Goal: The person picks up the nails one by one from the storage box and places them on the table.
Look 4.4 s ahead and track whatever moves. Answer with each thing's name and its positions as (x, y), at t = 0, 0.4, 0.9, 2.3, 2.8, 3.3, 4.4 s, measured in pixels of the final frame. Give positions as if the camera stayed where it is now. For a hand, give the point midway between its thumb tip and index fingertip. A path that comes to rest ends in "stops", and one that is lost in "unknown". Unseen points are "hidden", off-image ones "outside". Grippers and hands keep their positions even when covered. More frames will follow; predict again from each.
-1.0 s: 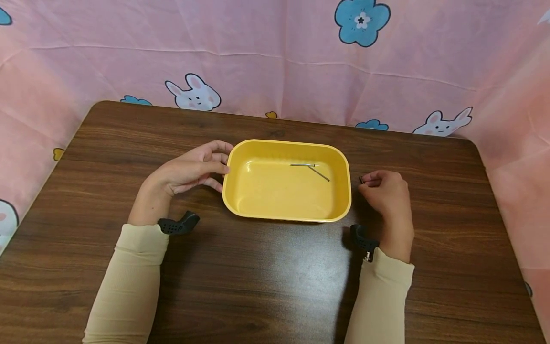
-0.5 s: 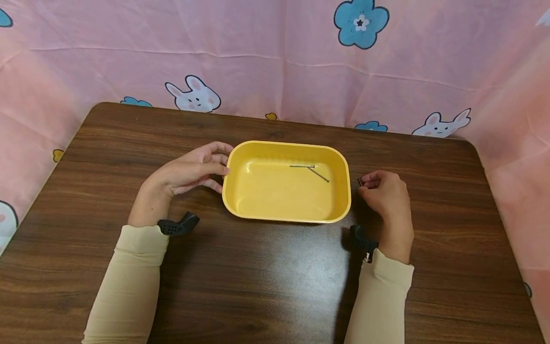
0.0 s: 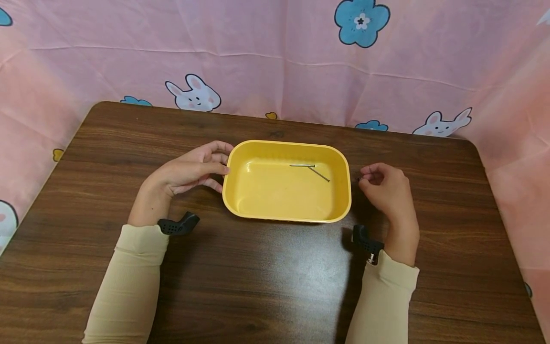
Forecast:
right hand: (352, 178) (350, 171) (349, 165) (325, 163) (312, 173) (305, 175) (303, 176)

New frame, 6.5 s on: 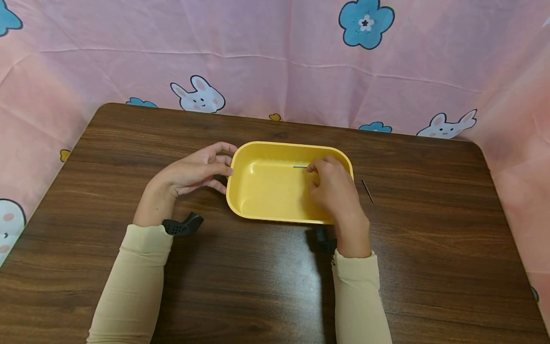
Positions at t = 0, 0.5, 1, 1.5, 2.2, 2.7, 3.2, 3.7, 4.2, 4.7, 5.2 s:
right hand: (301, 178) (302, 176) (303, 180) (304, 187) (301, 191) (299, 189) (298, 183) stops

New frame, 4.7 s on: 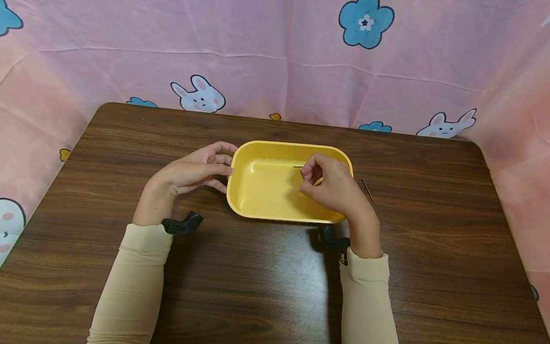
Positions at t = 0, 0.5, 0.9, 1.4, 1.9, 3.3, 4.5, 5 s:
dark metal nail: (302, 177) (305, 176) (312, 190) (315, 187) (319, 185) (336, 180) (350, 178) (353, 179)
right hand: (296, 181) (298, 180) (302, 177) (306, 174) (310, 171) (328, 165) (343, 163) (347, 164)

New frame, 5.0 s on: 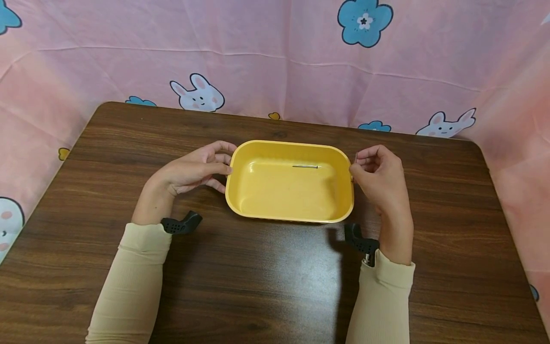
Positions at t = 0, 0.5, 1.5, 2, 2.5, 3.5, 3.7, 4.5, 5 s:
dark metal nail: (352, 178) hidden hidden (363, 173) (367, 176) (366, 181) (366, 181) (364, 180) hidden
right hand: (346, 163) (352, 164) (356, 173) (354, 176) (356, 179) (358, 182) (358, 183) (357, 181) (357, 171)

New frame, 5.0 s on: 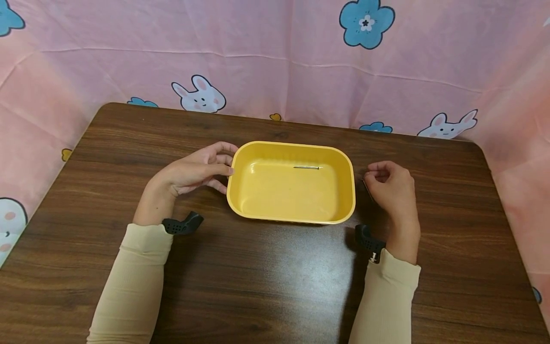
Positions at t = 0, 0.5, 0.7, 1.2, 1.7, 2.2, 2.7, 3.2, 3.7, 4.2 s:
right hand: (359, 172) (353, 162) (352, 159) (348, 152) (345, 146) (326, 148) (312, 160) (298, 166) (296, 169) (296, 170)

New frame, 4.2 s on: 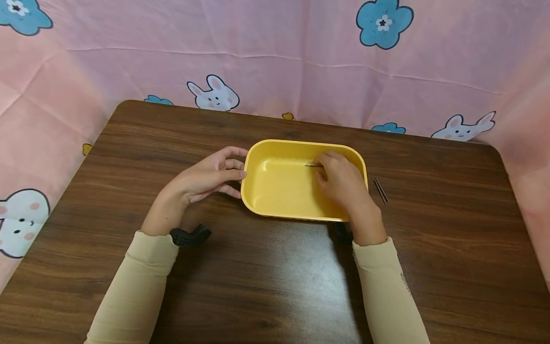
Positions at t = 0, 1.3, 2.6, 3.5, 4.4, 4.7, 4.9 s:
dark metal nail: (315, 165) (311, 176) (317, 170) (324, 170) (325, 170) (329, 167) (333, 167)
right hand: (308, 169) (306, 177) (312, 175) (319, 175) (319, 175) (323, 172) (327, 170)

